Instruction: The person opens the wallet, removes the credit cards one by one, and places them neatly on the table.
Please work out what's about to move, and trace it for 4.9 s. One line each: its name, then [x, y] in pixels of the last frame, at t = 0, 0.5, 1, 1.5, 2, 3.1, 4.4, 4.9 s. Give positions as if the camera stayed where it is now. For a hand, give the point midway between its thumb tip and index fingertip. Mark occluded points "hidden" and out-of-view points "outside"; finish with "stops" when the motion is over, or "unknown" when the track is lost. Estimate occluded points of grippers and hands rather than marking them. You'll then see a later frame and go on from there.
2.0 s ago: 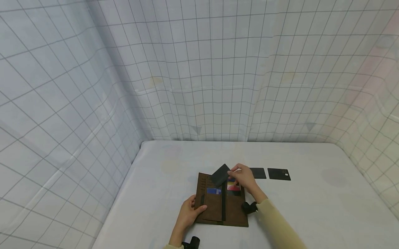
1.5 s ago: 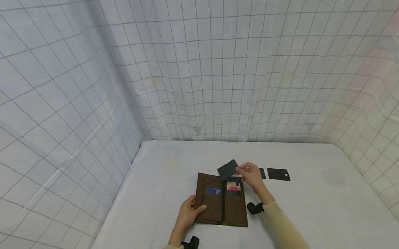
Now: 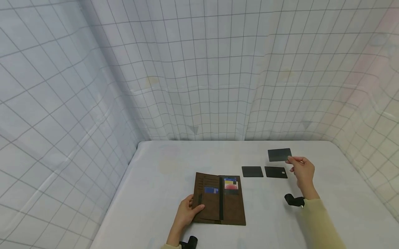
black credit card: [280, 155] [292, 163] [299, 170] stops
right hand: [282, 157] [295, 165] [303, 173] [304, 176] [304, 178] [303, 180] [281, 172] [230, 178]

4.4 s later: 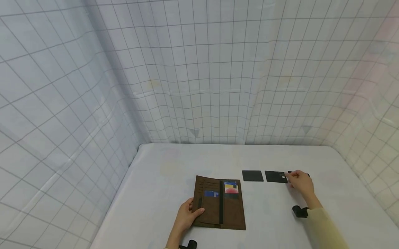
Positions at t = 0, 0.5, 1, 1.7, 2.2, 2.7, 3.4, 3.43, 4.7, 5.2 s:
right hand: [282, 176] [230, 181] [209, 192] stops

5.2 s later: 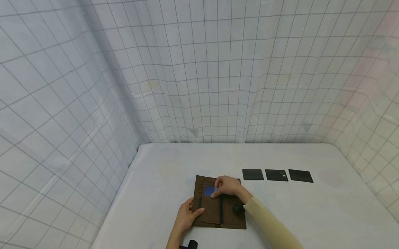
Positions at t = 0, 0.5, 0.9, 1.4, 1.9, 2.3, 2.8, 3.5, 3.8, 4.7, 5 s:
blue credit card: [211, 192] [211, 190] [212, 190] [212, 189] [212, 189] [212, 189] [212, 188] [212, 188] [213, 187] [216, 185] [217, 185]
right hand: [208, 192] [208, 189] [208, 188] [209, 186] [210, 186] [210, 185] [211, 184] [212, 183] [212, 182] [218, 180] [221, 182]

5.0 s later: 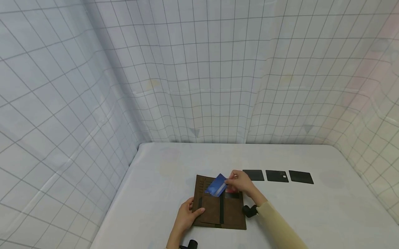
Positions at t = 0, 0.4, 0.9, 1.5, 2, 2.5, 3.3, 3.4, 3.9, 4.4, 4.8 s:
blue credit card: [217, 185] [219, 185] [224, 182] [241, 173] [255, 177] [257, 185] [257, 190] stops
right hand: [221, 182] [223, 183] [227, 181] [245, 175] [257, 178] [260, 186] [261, 193] stops

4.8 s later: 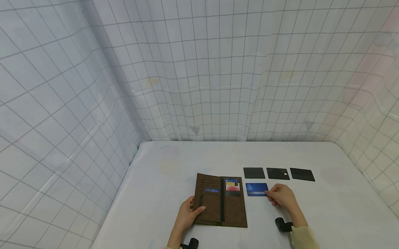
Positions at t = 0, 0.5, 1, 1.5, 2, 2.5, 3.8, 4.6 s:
right hand: [262, 194] [253, 192] [227, 187] [213, 192] [212, 189] [210, 189] stops

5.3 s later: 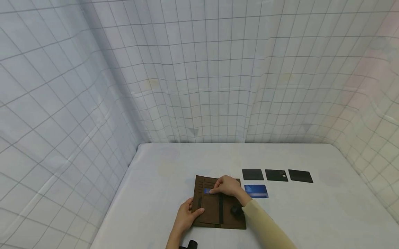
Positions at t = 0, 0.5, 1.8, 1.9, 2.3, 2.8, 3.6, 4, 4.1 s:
right hand: [206, 191] [207, 191] [207, 190] [207, 190] [208, 189] [208, 188] [209, 185] stops

